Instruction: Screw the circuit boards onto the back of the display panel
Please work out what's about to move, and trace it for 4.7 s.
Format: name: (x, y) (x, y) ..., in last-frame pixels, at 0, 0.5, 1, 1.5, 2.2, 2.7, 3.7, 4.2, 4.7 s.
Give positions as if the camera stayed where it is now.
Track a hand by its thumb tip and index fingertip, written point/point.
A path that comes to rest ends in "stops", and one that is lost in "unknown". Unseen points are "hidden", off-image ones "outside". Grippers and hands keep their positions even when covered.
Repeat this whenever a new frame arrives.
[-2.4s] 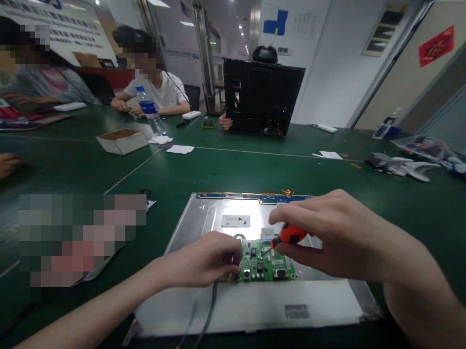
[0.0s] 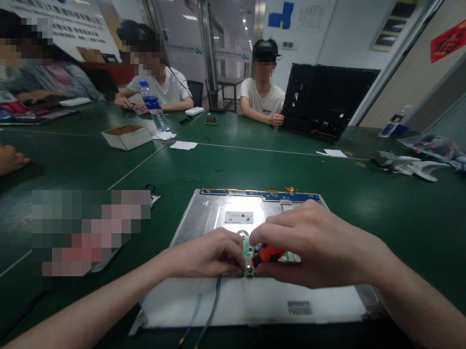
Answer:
red and black screwdriver: (266, 254) (262, 256) (256, 256) (257, 259) (259, 259) (262, 259) (263, 269) (257, 269) (258, 264)
left hand: (243, 275)/(239, 283) (242, 276)/(246, 276) (243, 275)/(247, 275) (241, 272)/(247, 273) (240, 273)/(246, 275) (239, 274)/(245, 275) (243, 275)/(245, 275) (245, 275)/(246, 276) (244, 274)/(252, 271)
right hand: (261, 267)/(261, 257) (253, 271)/(251, 253) (261, 266)/(245, 255) (263, 269)/(245, 256) (258, 269)/(251, 261) (263, 271)/(256, 262) (269, 275)/(259, 273) (274, 280)/(257, 275) (272, 279)/(250, 265)

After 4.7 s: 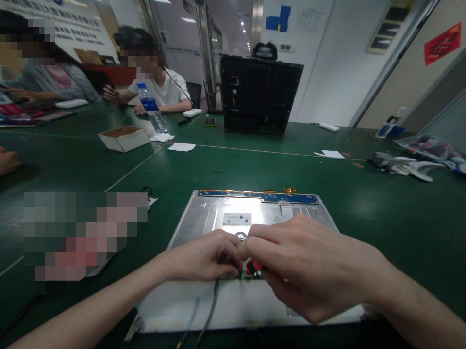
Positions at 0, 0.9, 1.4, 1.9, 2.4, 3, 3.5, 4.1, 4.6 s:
red and black screwdriver: (254, 267) (256, 262) (257, 263) (259, 262) (260, 260) (260, 263) (264, 260) (259, 261) (259, 262)
left hand: (241, 276)/(249, 273) (237, 276)/(242, 278) (239, 276)/(244, 276) (235, 276)/(241, 279) (237, 277)/(242, 279) (239, 278)/(242, 279) (237, 275)/(241, 278) (239, 277)/(244, 278) (238, 277)/(245, 279)
right hand: (269, 281)/(246, 268) (262, 278)/(246, 259) (266, 272)/(241, 255) (268, 277)/(250, 262) (264, 276)/(258, 264) (267, 278)/(257, 269) (273, 278)/(256, 264) (269, 274)/(255, 264) (270, 276)/(258, 268)

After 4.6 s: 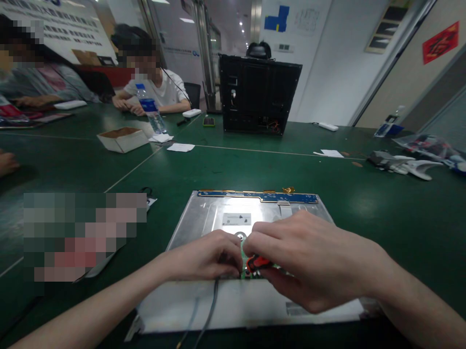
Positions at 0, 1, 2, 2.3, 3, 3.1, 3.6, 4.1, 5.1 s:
red and black screwdriver: (258, 262) (260, 260) (256, 264) (252, 271) (248, 267) (247, 266) (249, 260) (254, 255) (252, 259)
right hand: (269, 275)/(257, 268) (269, 273)/(256, 262) (262, 272)/(246, 263) (247, 293)/(246, 271) (256, 280)/(240, 270) (244, 277)/(242, 268) (252, 273)/(245, 264) (236, 265)/(250, 253) (236, 291)/(245, 259)

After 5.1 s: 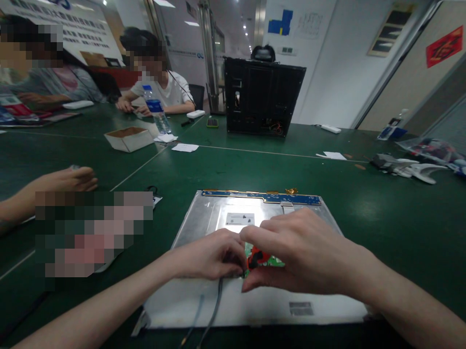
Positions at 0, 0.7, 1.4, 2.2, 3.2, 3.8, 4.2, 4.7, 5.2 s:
left hand: (239, 276)/(245, 277) (243, 273)/(245, 275) (242, 274)/(245, 275) (240, 271)/(245, 276) (246, 270)/(245, 279) (245, 267)/(247, 276) (238, 274)/(243, 279) stops
right hand: (244, 286)/(251, 256) (259, 276)/(250, 258) (259, 264)/(255, 254) (258, 266)/(256, 259) (249, 274)/(264, 255) (257, 270)/(257, 254) (253, 274)/(260, 255) (254, 266)/(261, 254) (260, 265)/(260, 258)

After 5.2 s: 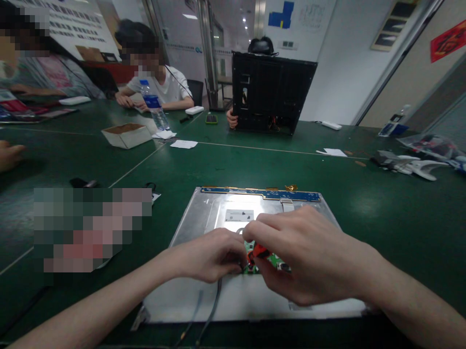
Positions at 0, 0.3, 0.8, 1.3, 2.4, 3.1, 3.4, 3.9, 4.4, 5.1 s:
right hand: (258, 261)/(258, 254) (257, 258)/(258, 253) (256, 268)/(258, 257) (250, 268)/(252, 253) (256, 259)/(254, 252) (261, 266)/(256, 255) (254, 259)/(254, 251) (257, 268)/(256, 256) (250, 264)/(256, 253) (257, 263)/(257, 255)

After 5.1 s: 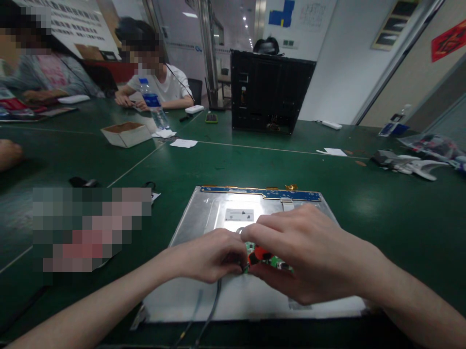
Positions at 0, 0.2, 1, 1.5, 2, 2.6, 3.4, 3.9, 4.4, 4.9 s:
red and black screwdriver: (259, 254) (259, 253) (256, 256) (255, 254) (257, 253) (257, 253) (256, 259) (254, 259) (264, 246) (257, 256)
right hand: (257, 263)/(257, 255) (257, 260)/(255, 256) (251, 264)/(246, 250) (254, 263)/(245, 251) (247, 263)/(250, 251) (252, 258)/(252, 253) (252, 263)/(251, 258) (249, 264)/(249, 256) (253, 251)/(260, 245) (246, 266)/(252, 254)

